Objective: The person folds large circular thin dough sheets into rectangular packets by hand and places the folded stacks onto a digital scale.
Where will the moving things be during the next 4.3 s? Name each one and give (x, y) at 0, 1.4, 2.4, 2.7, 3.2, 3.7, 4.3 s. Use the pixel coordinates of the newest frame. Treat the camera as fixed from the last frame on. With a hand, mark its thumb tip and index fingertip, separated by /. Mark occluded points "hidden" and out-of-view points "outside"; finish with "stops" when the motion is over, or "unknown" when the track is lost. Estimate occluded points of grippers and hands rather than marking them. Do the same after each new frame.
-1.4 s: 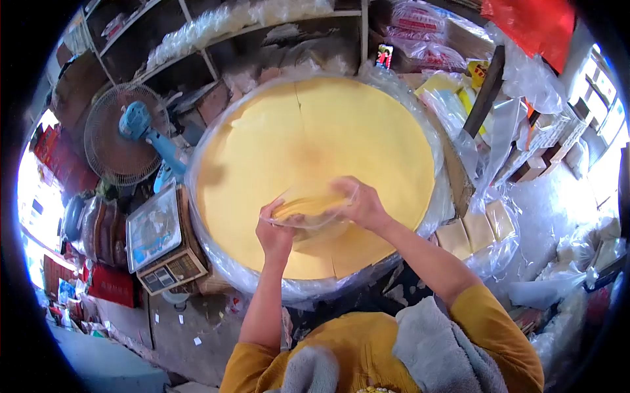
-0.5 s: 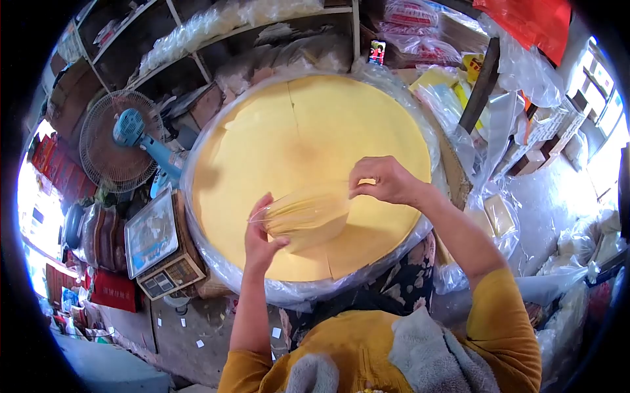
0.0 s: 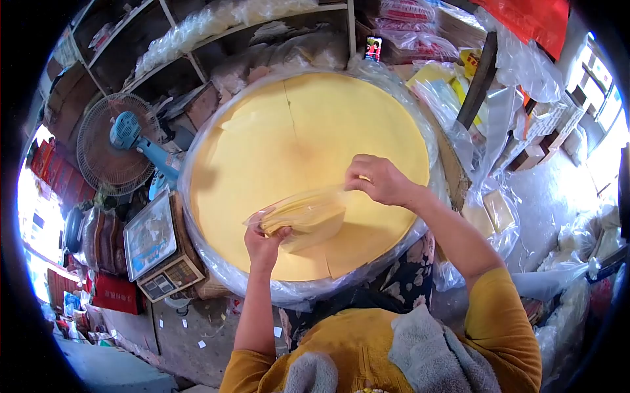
clear plastic bag of folded dough sheets: (303, 218) (302, 221) (300, 225) (296, 226) (294, 227) (295, 229) (297, 222)
left hand: (291, 227)/(273, 208) (292, 227)/(275, 211) (293, 230)/(274, 212) (293, 230)/(275, 213) (293, 231)/(276, 214) (293, 232)/(276, 215) (281, 211)/(262, 190)
right hand: (349, 189)/(354, 183) (327, 198)/(333, 191) (312, 204)/(319, 200) (307, 205)/(314, 204) (297, 209)/(307, 206) (289, 215)/(296, 211) (293, 185)/(299, 186)

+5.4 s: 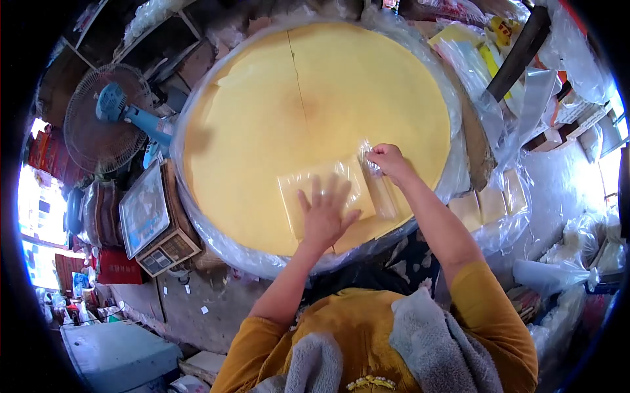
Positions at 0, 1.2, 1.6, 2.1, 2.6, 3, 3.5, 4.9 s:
clear plastic bag of folded dough sheets: (327, 196) (339, 205) (475, 230) (469, 214) (495, 191) (465, 213) stops
left hand: (357, 212)/(347, 184) (313, 219)/(323, 205) (465, 276)/(465, 238) (407, 257)/(411, 235) (406, 251)/(406, 235) (402, 252)/(405, 237) (385, 266)/(391, 251) (278, 245)/(270, 233)
right hand: (366, 155)/(370, 160) (363, 292)/(357, 285) (484, 264)/(475, 248) (478, 230)/(478, 227) (507, 205)/(504, 202) (474, 223)/(475, 220) (486, 217)/(491, 220) (295, 239)/(299, 226)

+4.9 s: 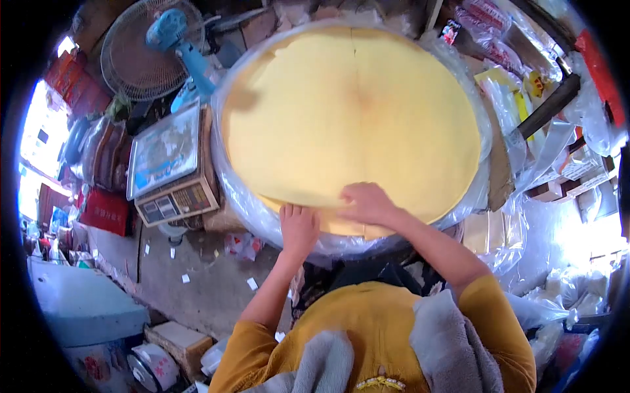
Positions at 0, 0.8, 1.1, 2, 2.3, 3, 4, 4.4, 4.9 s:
thin yellow dough sheet: (352, 128) (314, 57) (344, 110) (360, 138) (356, 138) (354, 136) (362, 127) (360, 130) (361, 140)
left hand: (315, 217)/(310, 204) (325, 215)/(316, 193) (320, 230)/(326, 213) (289, 139)/(284, 138) (245, 105)/(246, 110) (275, 166)/(283, 162) (343, 157)/(336, 136) (273, 142)/(268, 128) (279, 98)/(284, 81)
right hand: (342, 213)/(346, 201) (341, 17)/(344, 20) (460, 148)/(458, 147) (416, 218)/(408, 185) (431, 201)/(419, 186) (440, 183)/(440, 180) (387, 170)/(384, 152) (442, 175)/(442, 160) (455, 118)/(452, 103)

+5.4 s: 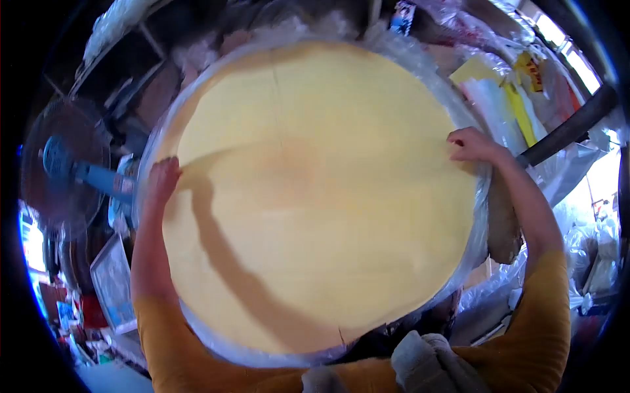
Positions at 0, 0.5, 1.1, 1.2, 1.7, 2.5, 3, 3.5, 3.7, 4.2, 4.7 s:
thin yellow dough sheet: (320, 206) (303, 221) (302, 228) (302, 227) (309, 225) (336, 227) (329, 235) (330, 243) (338, 234) stops
left hand: (179, 173)/(174, 167) (173, 207)/(174, 200) (275, 198)/(267, 171) (274, 199)/(267, 173) (270, 201)/(253, 172) (292, 270)/(301, 246) (298, 301)/(313, 285) (297, 292)/(299, 285) (309, 298)/(302, 299) (315, 300)/(305, 292) (313, 298)/(304, 292)
right hand: (456, 160)/(453, 147) (456, 184)/(433, 167) (454, 213)/(432, 204) (452, 224)/(431, 212) (358, 198)/(347, 178) (419, 272)/(407, 261) (400, 270)/(369, 266) (393, 285)/(382, 282) (391, 285)/(391, 268) (384, 276)/(393, 264) (384, 251)/(390, 250)

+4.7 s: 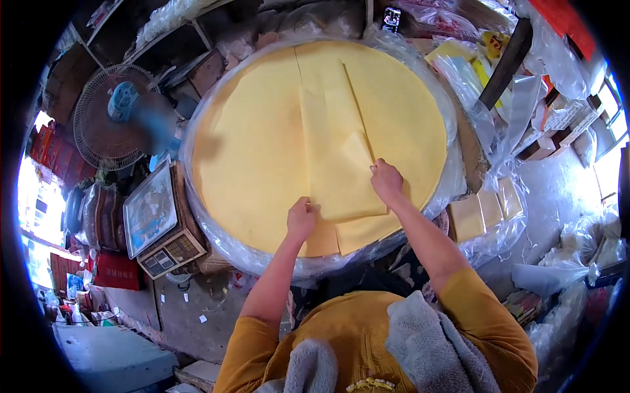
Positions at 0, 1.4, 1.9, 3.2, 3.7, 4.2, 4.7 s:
left hand: (317, 206)/(310, 203) (350, 205)/(336, 182) (350, 205)/(337, 182) (306, 121)/(304, 122) (303, 140)/(304, 132) (331, 185)/(323, 166) (338, 198)/(334, 178)
right hand: (371, 168)/(378, 170) (356, 159)/(359, 143) (352, 197)/(353, 176) (356, 112)/(359, 109) (365, 112)/(364, 111) (367, 171)/(373, 152) (361, 175)/(356, 158)

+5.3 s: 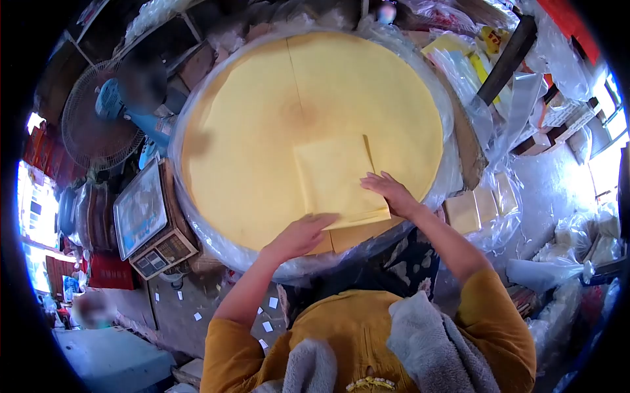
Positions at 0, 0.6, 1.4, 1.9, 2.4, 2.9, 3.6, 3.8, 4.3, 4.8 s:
thin yellow dough sheet: (341, 181) (334, 165) (342, 163) (338, 175) (296, 194) (139, 205) (141, 217) stops
thin yellow dough sheet: (307, 126) (307, 126) (307, 126) (307, 126) (307, 126) (307, 126) (307, 126) (307, 126) (310, 141) (311, 140)
left hand: (320, 234)/(333, 217) (301, 191)/(300, 186) (336, 166)/(319, 145) (328, 174)/(309, 158) (294, 216)/(277, 200) (134, 225)/(126, 219) (280, 238)/(280, 220) (301, 241)/(306, 230) (341, 233)/(339, 227) (349, 233)/(347, 226)
right hand: (375, 200)/(364, 185) (370, 171)/(373, 165) (345, 156)/(345, 135) (379, 160)/(387, 150) (314, 199)/(316, 184) (343, 203)/(342, 199) (358, 246)/(353, 239) (355, 238)/(358, 234) (356, 229)/(366, 225) (356, 204)/(367, 203)

